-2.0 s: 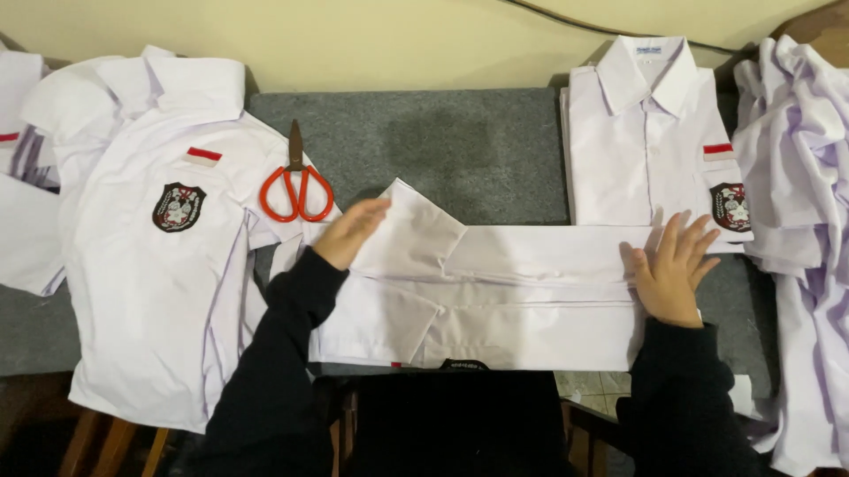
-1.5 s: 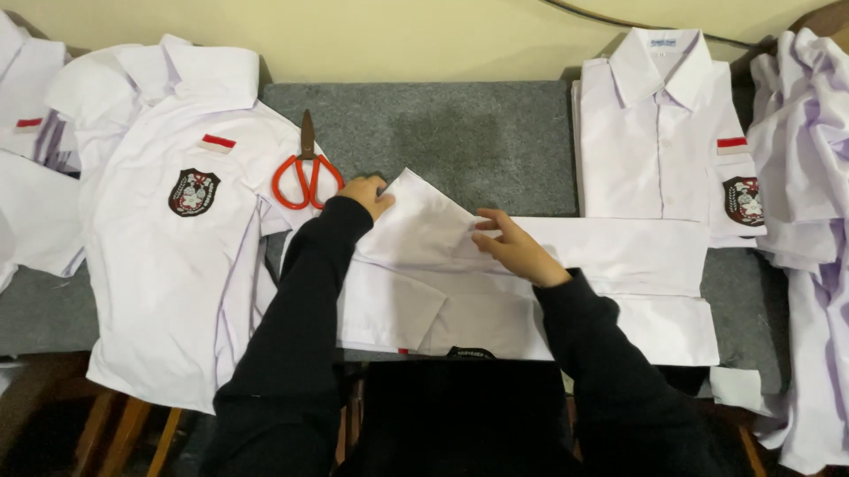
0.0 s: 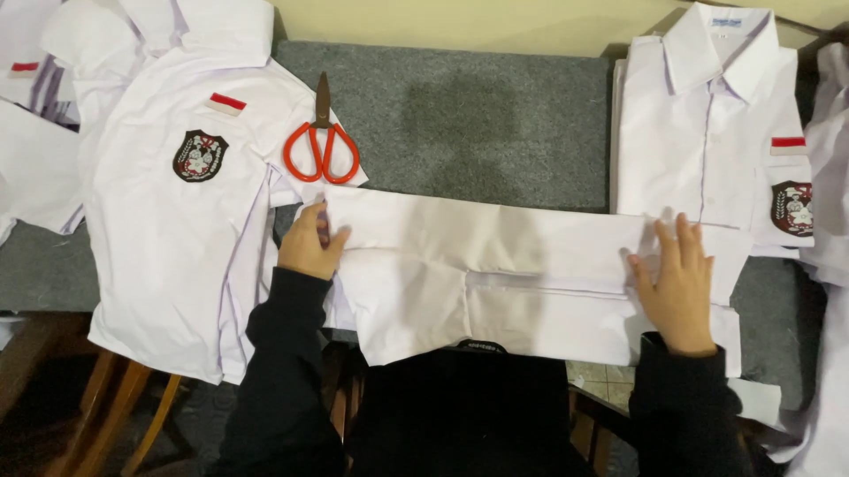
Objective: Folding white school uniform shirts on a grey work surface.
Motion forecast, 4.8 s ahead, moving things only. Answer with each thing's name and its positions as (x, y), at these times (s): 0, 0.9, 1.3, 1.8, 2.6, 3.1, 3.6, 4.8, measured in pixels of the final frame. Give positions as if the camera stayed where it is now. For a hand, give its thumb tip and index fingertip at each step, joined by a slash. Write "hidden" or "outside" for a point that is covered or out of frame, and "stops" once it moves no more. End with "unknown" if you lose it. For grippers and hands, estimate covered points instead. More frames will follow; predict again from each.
left hand: (347, 231)/(325, 206) (336, 203)/(317, 183) (340, 206)/(321, 184) (334, 194)/(318, 180) (335, 190)/(325, 178) (330, 194)/(309, 180) (337, 209)/(323, 192) (437, 316)/(434, 312)
right hand: (630, 258)/(658, 222) (748, 250)/(748, 266) (734, 247)/(727, 260) (743, 236)/(737, 251) (736, 227)/(748, 241) (738, 231)/(750, 241) (727, 230)/(746, 239) (725, 236)/(748, 242)

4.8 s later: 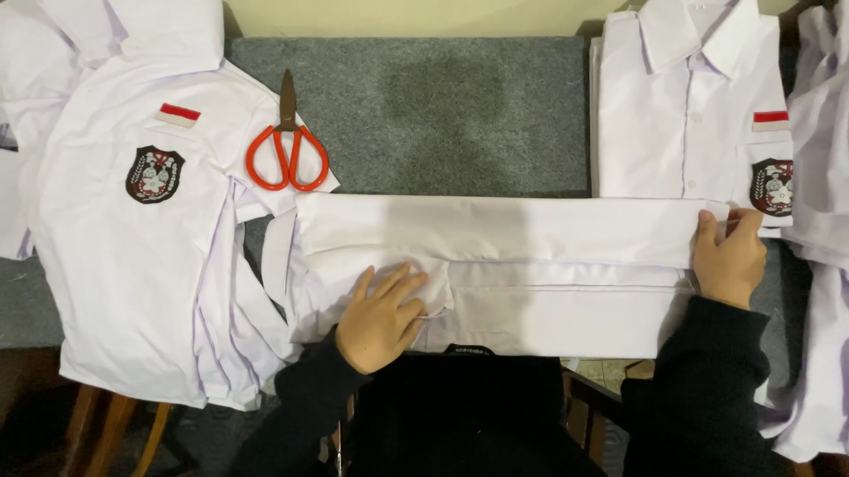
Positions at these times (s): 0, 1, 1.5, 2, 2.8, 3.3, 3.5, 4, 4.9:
left hand: (419, 320)/(417, 316) (454, 247)/(461, 213) (381, 232)/(378, 196) (308, 191)/(313, 171) (312, 213)/(305, 203) (300, 196)/(302, 199) (300, 191)/(301, 195) (301, 189)/(301, 190) (266, 196)/(275, 188)
right hand: (708, 215)/(731, 219) (440, 247)/(459, 201) (449, 242)/(469, 200) (451, 240)/(469, 199) (323, 219)/(315, 213) (321, 217)/(316, 216) (320, 218)/(315, 216) (318, 220)/(315, 220) (323, 224)/(308, 214)

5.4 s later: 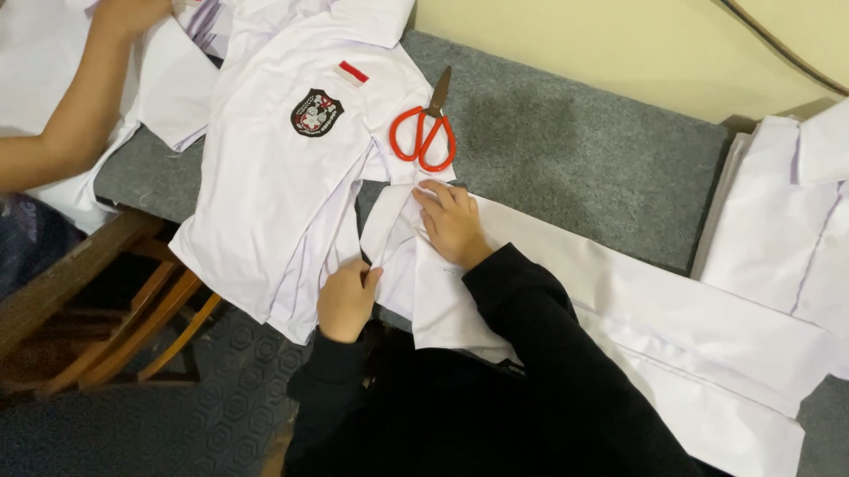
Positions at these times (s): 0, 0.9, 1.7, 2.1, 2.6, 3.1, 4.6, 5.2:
left hand: (381, 269)/(369, 277) (375, 278)/(369, 280) (421, 199)/(428, 196) (424, 209)/(428, 188) (476, 231)/(479, 196) (476, 235)/(478, 198) (526, 283)/(539, 243) (528, 284)/(539, 243)
right hand: (425, 214)/(414, 195) (424, 176)/(426, 174) (413, 225)/(418, 205) (427, 246)/(420, 231) (489, 248)/(512, 215) (598, 288)/(630, 260) (698, 334)/(744, 302) (745, 334)/(796, 309)

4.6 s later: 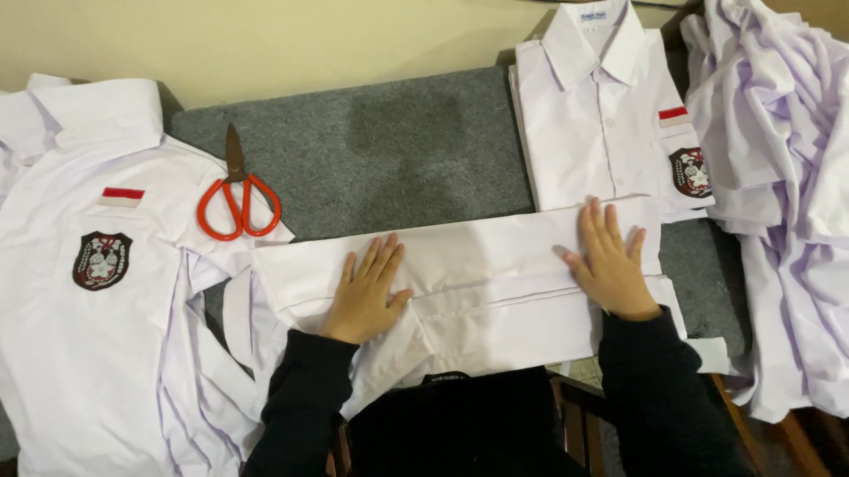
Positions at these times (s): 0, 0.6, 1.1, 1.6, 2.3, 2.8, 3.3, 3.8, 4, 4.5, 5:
left hand: (408, 293)/(401, 249) (410, 292)/(402, 249) (411, 292)/(400, 249) (409, 292)/(399, 249) (409, 293)/(400, 246) (409, 292)/(399, 246) (403, 295)/(389, 240) (318, 389)/(337, 371) (328, 381)/(338, 369) (313, 322)/(313, 317) (292, 279)/(296, 286)
right hand: (563, 252)/(580, 205) (594, 231)/(616, 190) (585, 232)/(634, 189) (536, 290)/(534, 258) (609, 273)/(603, 235) (591, 236)/(600, 198) (586, 234)/(602, 197) (440, 326)/(424, 326) (418, 326)/(406, 331) (412, 270)/(412, 280) (391, 250)/(402, 265)

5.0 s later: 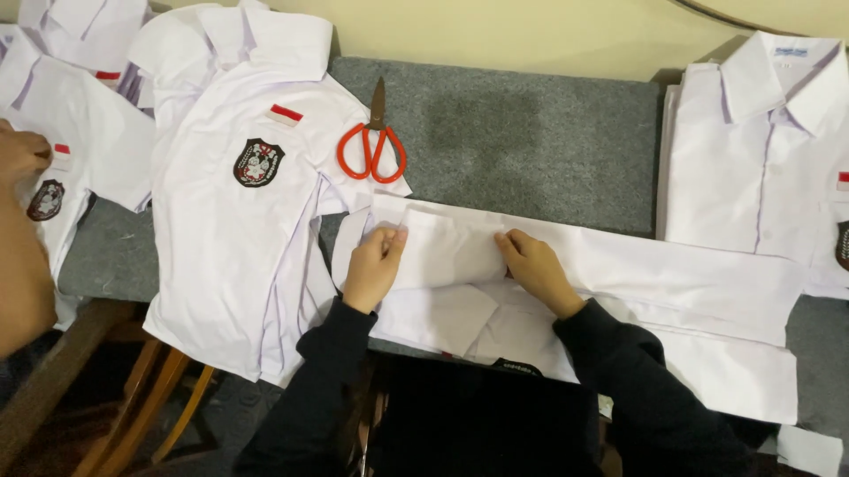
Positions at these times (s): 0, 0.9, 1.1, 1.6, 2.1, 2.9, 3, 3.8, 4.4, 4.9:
left hand: (402, 233)/(399, 241) (403, 220)/(398, 232) (400, 219)/(396, 229) (409, 224)/(397, 215) (439, 261)/(432, 228) (442, 263)/(408, 213) (443, 262)/(408, 213) (370, 196)/(367, 203) (378, 192)/(373, 198) (379, 219)/(375, 199)
right hand: (498, 235)/(501, 253) (493, 235)/(503, 241) (492, 235)/(504, 240) (492, 241)/(506, 240) (445, 268)/(451, 232) (453, 261)/(480, 224) (454, 261)/(482, 224) (434, 246)/(438, 206) (404, 270)/(395, 236) (405, 271)/(397, 236)

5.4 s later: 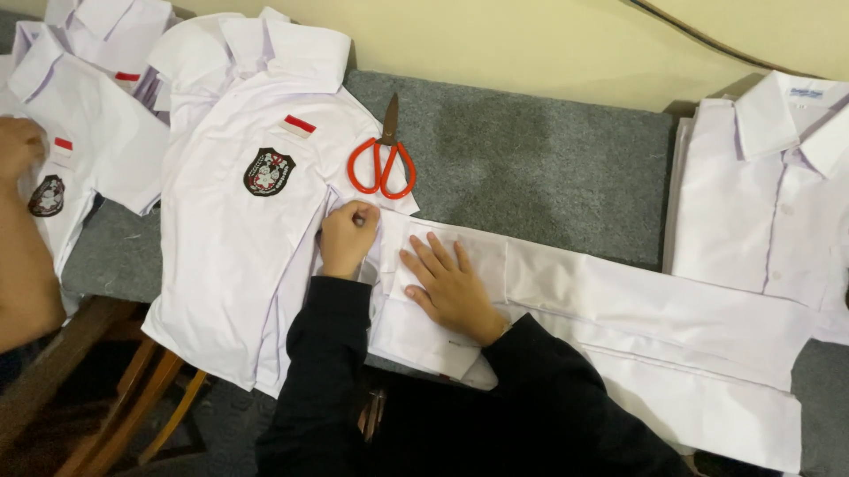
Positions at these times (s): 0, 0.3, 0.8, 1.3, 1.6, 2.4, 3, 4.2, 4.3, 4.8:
left hand: (376, 212)/(372, 213) (385, 211)/(377, 215) (349, 238)/(348, 239) (382, 290)/(373, 291) (379, 282)/(374, 290) (412, 299)/(397, 285) (393, 295)/(384, 295) (441, 268)/(445, 239) (436, 272)/(440, 240) (435, 273)/(428, 236)
right hand: (405, 290)/(399, 254) (405, 290)/(400, 255) (406, 291)/(401, 255) (407, 292)/(401, 258) (406, 292)/(400, 258) (420, 278)/(407, 254) (418, 278)/(406, 253) (444, 273)/(453, 238) (443, 279)/(457, 247) (448, 281)/(480, 247)

